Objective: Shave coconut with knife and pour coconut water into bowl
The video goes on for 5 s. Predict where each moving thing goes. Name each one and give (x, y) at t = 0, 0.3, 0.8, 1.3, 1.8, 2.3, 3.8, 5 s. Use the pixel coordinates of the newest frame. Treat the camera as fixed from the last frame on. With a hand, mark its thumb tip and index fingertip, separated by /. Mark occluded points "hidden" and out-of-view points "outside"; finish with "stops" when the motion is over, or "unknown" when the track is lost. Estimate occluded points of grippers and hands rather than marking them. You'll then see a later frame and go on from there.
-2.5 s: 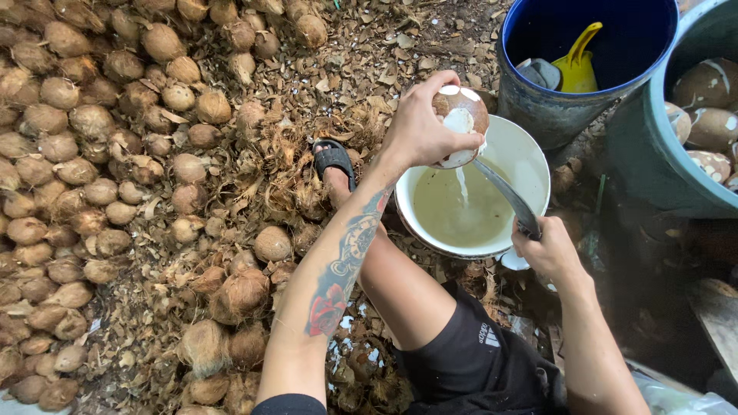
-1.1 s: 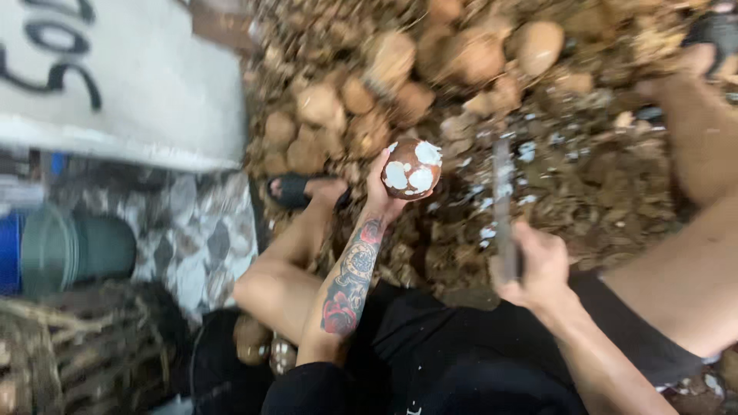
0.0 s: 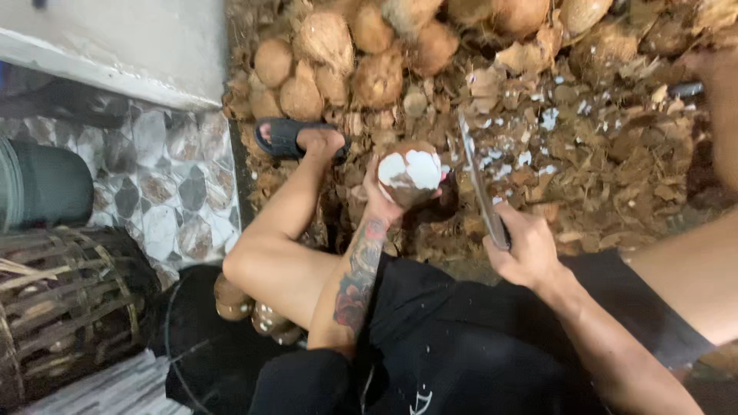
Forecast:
curved knife: (482, 184) (495, 216) (479, 188) (473, 187) (475, 187) (471, 192) (452, 203) (464, 204)
left hand: (381, 153)/(412, 157) (380, 163)/(420, 164) (392, 161)/(415, 166) (386, 158)/(412, 158) (389, 160)/(412, 162) (407, 163)/(415, 168) (412, 159)/(419, 161) (395, 159)/(417, 162)
right hand: (491, 243)/(498, 237) (504, 265)/(505, 267) (489, 243)/(496, 242) (488, 242)/(497, 246) (487, 241)/(495, 243) (488, 245)/(496, 238) (481, 239)/(485, 232) (474, 239)/(481, 226)

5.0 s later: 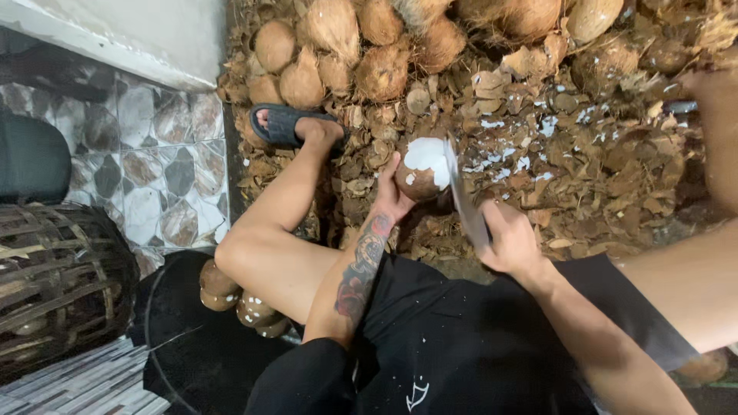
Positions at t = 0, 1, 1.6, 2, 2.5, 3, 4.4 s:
curved knife: (466, 202) (476, 171) (474, 167) (477, 186) stops
partly shaved coconut: (424, 168) (420, 165) (424, 171) (337, 99) (138, 289) (207, 279) hidden
left hand: (396, 154)/(418, 159) (397, 147)/(419, 156) (407, 149)/(423, 155) (291, 91)/(322, 75) (92, 323)/(122, 277) (171, 316)/(198, 279) (468, 58)/(466, 36)
right hand: (472, 238)/(480, 225) (481, 215)/(494, 197) (474, 203)/(485, 193) (368, 110)/(362, 88) (179, 262)/(166, 259) (242, 275)/(236, 260) (665, 92)/(655, 64)

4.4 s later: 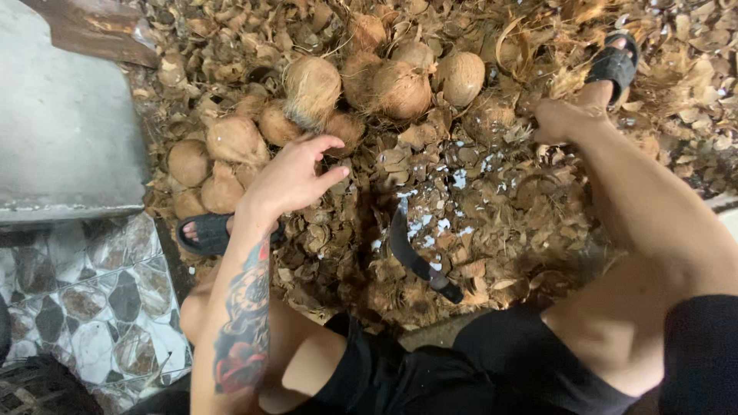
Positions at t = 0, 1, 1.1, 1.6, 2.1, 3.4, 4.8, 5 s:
husked coconut with pointed tuft: (540, 118) (484, 117) (438, 134) (361, 177) (335, 174) stops
fibrous brown coconut: (489, 119) (489, 119) (489, 119) (489, 119) (483, 119) (385, 213) (356, 183) (363, 188)
left hand: (347, 178)/(343, 152) (306, 194)/(299, 160) (304, 198)/(298, 165) (286, 211)/(280, 185) (290, 209)/(281, 181) (376, 241)/(368, 173) (385, 217)/(329, 165) (388, 240)/(345, 159)
right hand: (542, 139)/(528, 113) (487, 159)/(495, 88) (445, 173)/(449, 114) (372, 207)/(356, 169) (467, 142)/(500, 88) (367, 192)/(377, 183) (392, 151)/(397, 154) (395, 172)/(400, 171)

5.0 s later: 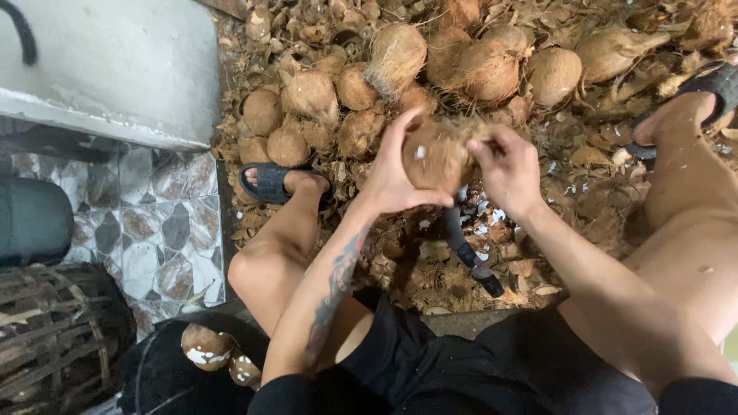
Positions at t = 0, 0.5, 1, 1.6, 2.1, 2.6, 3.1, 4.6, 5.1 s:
fibrous brown coconut: (436, 157) (452, 170) (470, 206) (455, 217) (437, 203) (433, 209) (445, 222) (431, 183) (448, 201)
strip of coconut husk fiber: hidden hidden hidden hidden hidden (522, 138) (570, 93) (613, 74) (576, 113)
left hand: (454, 210)/(428, 123) (456, 211)/(450, 144) (443, 234)/(464, 157) (443, 178)/(471, 130) (446, 154)/(469, 137) (442, 152)/(473, 146) (471, 192)/(488, 154) (431, 140)/(451, 144) (470, 146)/(477, 168)
right hand: (470, 148)/(476, 149) (465, 145)/(469, 140) (503, 117)/(478, 155) (619, 89)/(569, 161) (517, 100)/(512, 143) (565, 89)/(535, 122) (622, 50)/(585, 117) (628, 40)/(612, 24) (520, 100)/(500, 145)

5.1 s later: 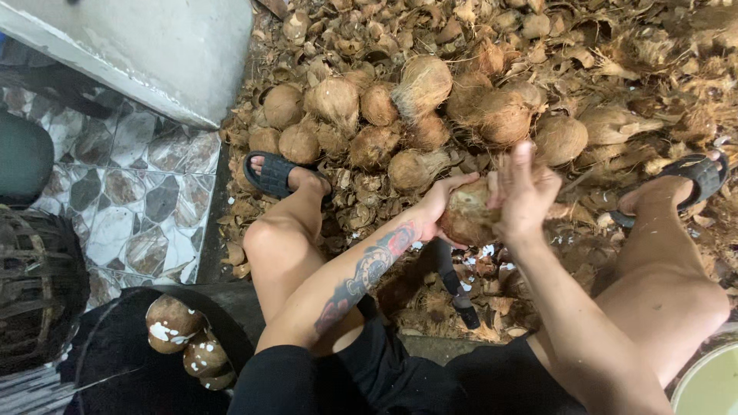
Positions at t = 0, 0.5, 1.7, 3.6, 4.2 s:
curved knife: (452, 281) (452, 281) (452, 281) (451, 266) (460, 271)
fibrous brown coconut: (473, 212) (486, 230) (458, 208) (388, 230) (376, 237)
strip of coconut husk fiber: (582, 168) (542, 197) (613, 156) (568, 187) (568, 187)
left hand: (482, 180)/(480, 203) (498, 232)/(521, 204) (466, 201)/(457, 188) (365, 214)/(390, 215) (348, 217)/(371, 214)
right hand: (537, 146)/(512, 182) (612, 129)/(580, 179) (571, 154)/(587, 161) (453, 288)/(461, 288) (447, 315)/(456, 303)

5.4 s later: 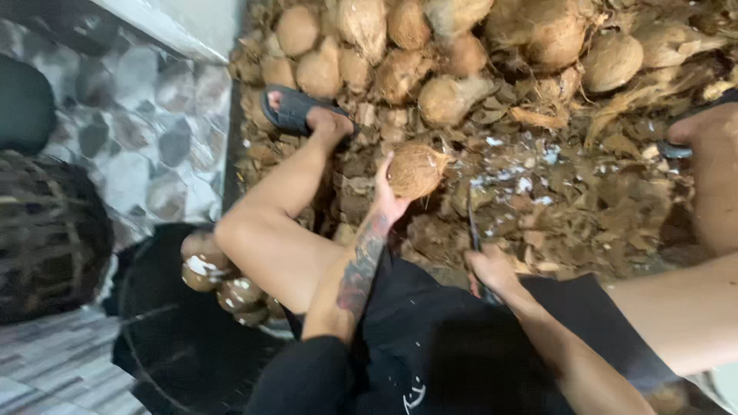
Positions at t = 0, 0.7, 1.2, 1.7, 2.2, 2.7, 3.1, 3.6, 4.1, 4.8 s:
curved knife: (474, 231) (469, 204) (490, 255) (602, 188) (489, 196) (480, 214) (457, 217) (512, 270) (620, 291) (490, 260)
fibrous brown coconut: (415, 169) (429, 178) (417, 179) (416, 179) (417, 170) (410, 182) (418, 181) (418, 185) (415, 191) (415, 180)
left hand: (391, 156)/(404, 161) (412, 163)/(422, 164) (397, 159)/(409, 165) (400, 156)/(417, 167) (393, 160)/(411, 163) (389, 150)/(409, 153) (400, 160)/(418, 164) (402, 166)/(415, 169) (406, 172)/(414, 174) (391, 163)/(415, 167)
right hand: (460, 264)/(466, 283) (468, 271)/(473, 285) (457, 270)/(466, 272) (498, 273)/(508, 272) (483, 268)/(486, 276) (478, 274)/(482, 283) (464, 272)/(475, 279) (469, 270)/(477, 277) (479, 284)/(484, 289) (470, 279)/(472, 288)

